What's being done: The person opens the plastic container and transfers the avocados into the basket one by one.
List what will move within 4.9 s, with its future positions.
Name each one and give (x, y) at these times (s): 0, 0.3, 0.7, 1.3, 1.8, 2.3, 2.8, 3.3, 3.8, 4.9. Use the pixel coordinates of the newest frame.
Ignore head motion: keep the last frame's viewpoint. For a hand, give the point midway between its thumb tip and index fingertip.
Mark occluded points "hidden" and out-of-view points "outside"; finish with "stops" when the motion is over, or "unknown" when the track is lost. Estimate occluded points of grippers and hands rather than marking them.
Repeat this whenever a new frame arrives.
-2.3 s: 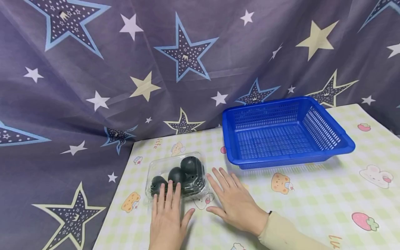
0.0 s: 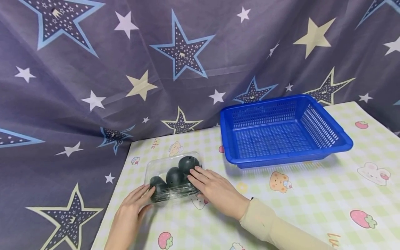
left hand: (149, 196) (150, 196) (149, 196) (147, 194) (148, 194) (148, 194) (148, 193) (147, 191) (148, 191) (144, 185)
right hand: (188, 185) (188, 185) (188, 184) (188, 183) (189, 182) (188, 182) (187, 183) (187, 184) (184, 178) (184, 177)

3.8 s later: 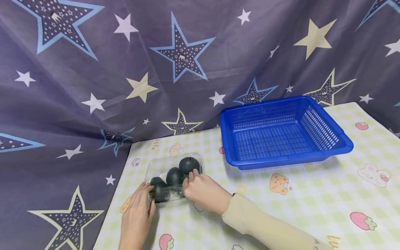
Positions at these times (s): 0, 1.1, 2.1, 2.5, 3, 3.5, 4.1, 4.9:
clear plastic clamshell container: (175, 178) (174, 177) (173, 174) (173, 171) (173, 169) (173, 166) (175, 169) (177, 169)
left hand: (149, 193) (144, 187) (132, 166) (131, 159) (130, 154) (138, 154) (145, 162) (140, 167)
right hand: (185, 180) (185, 179) (186, 154) (188, 145) (186, 140) (187, 136) (186, 144) (181, 159)

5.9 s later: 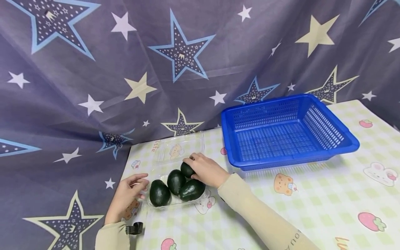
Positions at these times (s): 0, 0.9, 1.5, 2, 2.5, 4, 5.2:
dark green avocado: (190, 169) (189, 169) (189, 165) (192, 158) (203, 151) (240, 138) (243, 147)
right hand: (182, 168) (180, 168) (179, 166) (183, 158) (195, 150) (231, 137) (235, 146)

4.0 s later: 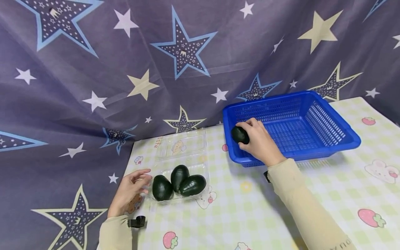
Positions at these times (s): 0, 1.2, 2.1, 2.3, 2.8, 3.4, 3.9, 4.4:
dark green avocado: (241, 135) (244, 144) (246, 146) stops
right hand: (232, 134) (236, 143) (215, 133) (208, 138) (198, 151) (189, 164) (184, 174) (182, 184)

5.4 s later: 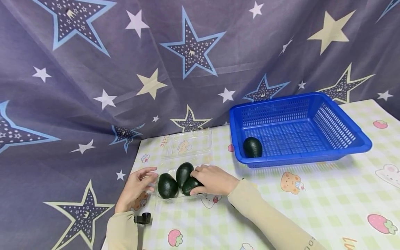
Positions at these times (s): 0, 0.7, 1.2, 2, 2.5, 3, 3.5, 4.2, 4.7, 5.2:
dark green avocado: (194, 185) (194, 179) (199, 166) (218, 150) (229, 144) (241, 139) (253, 138) (264, 140) (268, 142) (271, 147)
right hand: (186, 185) (185, 177) (191, 165) (210, 148) (220, 142) (232, 138) (243, 137) (253, 138) (257, 138) (262, 144)

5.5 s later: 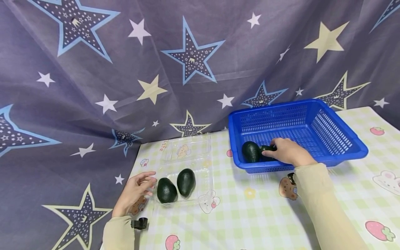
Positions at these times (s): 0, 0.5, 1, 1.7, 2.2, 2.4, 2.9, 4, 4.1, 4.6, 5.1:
dark green avocado: (186, 183) (186, 183) (186, 183) (186, 183) (186, 183) (186, 183) (185, 183) (184, 183) (184, 182) (185, 173) (193, 160)
right hand: (260, 149) (246, 136) (227, 143) (201, 160) (188, 171) (187, 173) (180, 176) (176, 181) (176, 180) (177, 173) (185, 160)

